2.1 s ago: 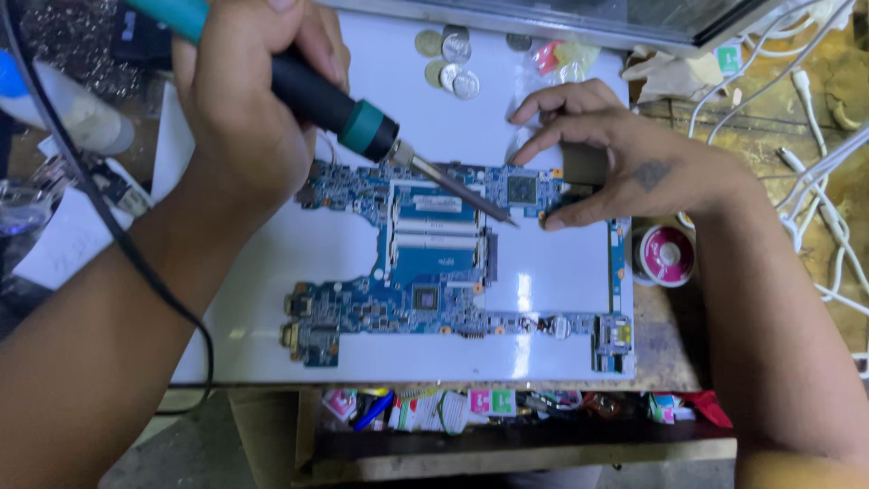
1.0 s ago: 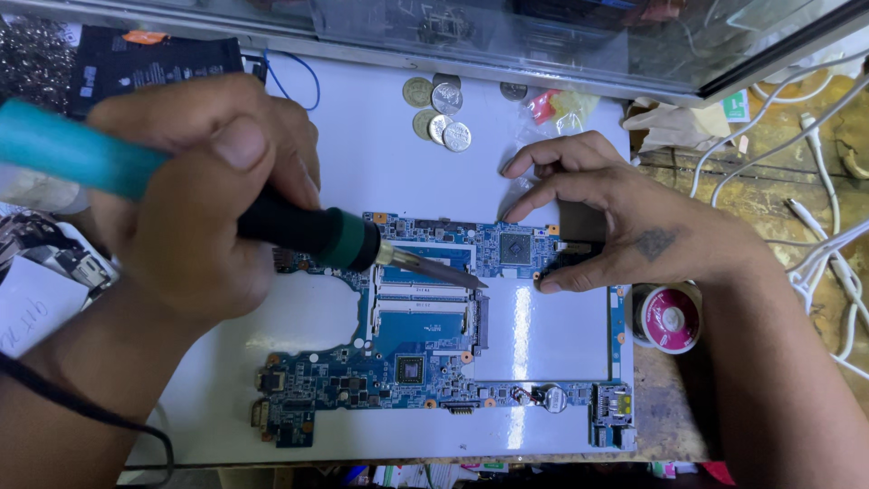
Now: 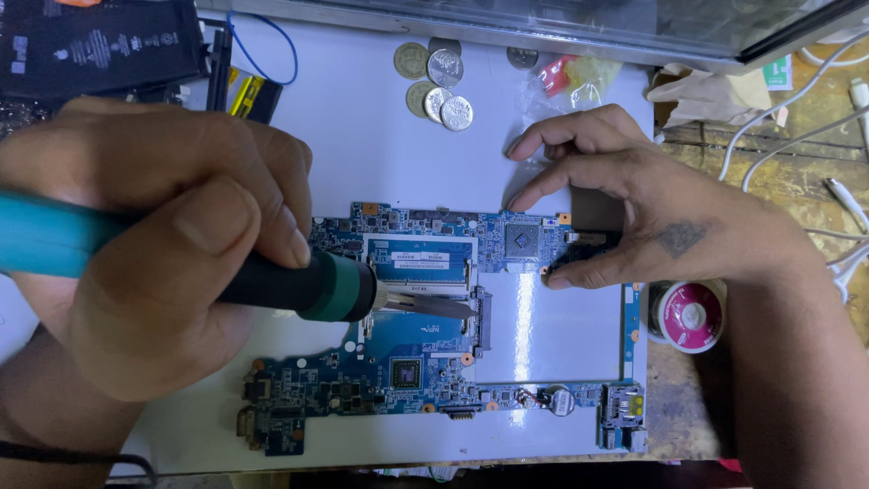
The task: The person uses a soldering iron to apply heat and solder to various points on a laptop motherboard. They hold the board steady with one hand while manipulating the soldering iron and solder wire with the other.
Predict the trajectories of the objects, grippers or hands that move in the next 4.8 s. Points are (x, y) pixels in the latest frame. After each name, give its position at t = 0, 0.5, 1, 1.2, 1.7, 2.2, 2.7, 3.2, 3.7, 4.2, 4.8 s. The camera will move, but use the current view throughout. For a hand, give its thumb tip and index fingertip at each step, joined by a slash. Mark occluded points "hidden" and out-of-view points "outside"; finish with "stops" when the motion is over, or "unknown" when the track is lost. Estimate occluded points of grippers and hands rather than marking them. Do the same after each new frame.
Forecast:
teal and black soldering iron: (250, 277) (256, 274) (255, 273) (256, 273) (255, 273) (250, 270) (250, 266) (248, 262) (247, 264) (246, 262) (265, 192)
left hand: (248, 198)/(264, 240) (263, 198)/(271, 240) (257, 184)/(264, 235) (252, 187)/(265, 233) (251, 194)/(257, 235) (232, 188)/(235, 231) (237, 190)/(225, 229) (242, 191)/(233, 228) (228, 189)/(228, 225) (230, 192)/(218, 234) (223, 109)/(264, 183)

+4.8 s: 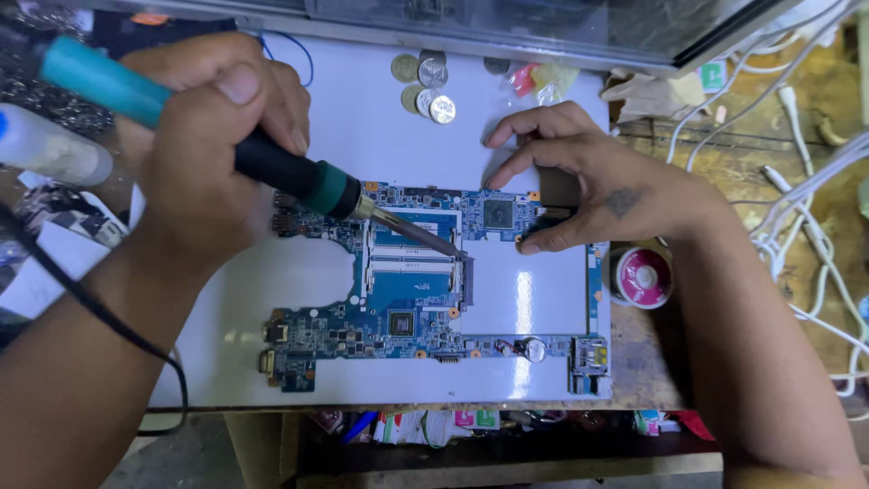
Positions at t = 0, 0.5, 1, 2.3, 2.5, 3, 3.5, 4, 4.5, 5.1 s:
teal and black soldering iron: (265, 159) (281, 156) (281, 163) (288, 191) (292, 199) (288, 199) (284, 197) (279, 185) (237, 126) (252, 138)
left hand: (232, 86)/(265, 155) (250, 64)/(288, 141) (258, 94)/(289, 151) (266, 129)/(292, 181) (268, 135)/(291, 183) (265, 131)/(288, 184) (262, 132)/(289, 183) (241, 110)/(273, 164) (170, 36)/(232, 107) (194, 52)/(251, 128)
right hand: (532, 261)/(494, 200) (544, 270)/(507, 205) (539, 263)/(522, 194) (528, 264)/(516, 197) (529, 261)/(516, 196) (528, 261)/(516, 193) (532, 257)/(521, 193) (534, 258)/(517, 196) (536, 264)/(511, 199) (538, 266)/(508, 198)

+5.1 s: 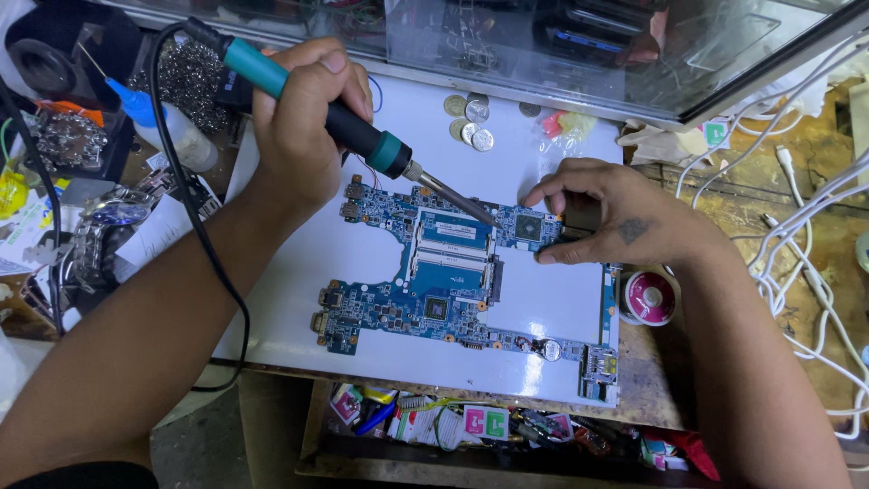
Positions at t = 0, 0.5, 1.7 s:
teal and black soldering iron: (348, 128) (330, 115) (320, 113)
left hand: (330, 64)/(347, 122) (307, 40)/(325, 95) (301, 39)/(322, 99)

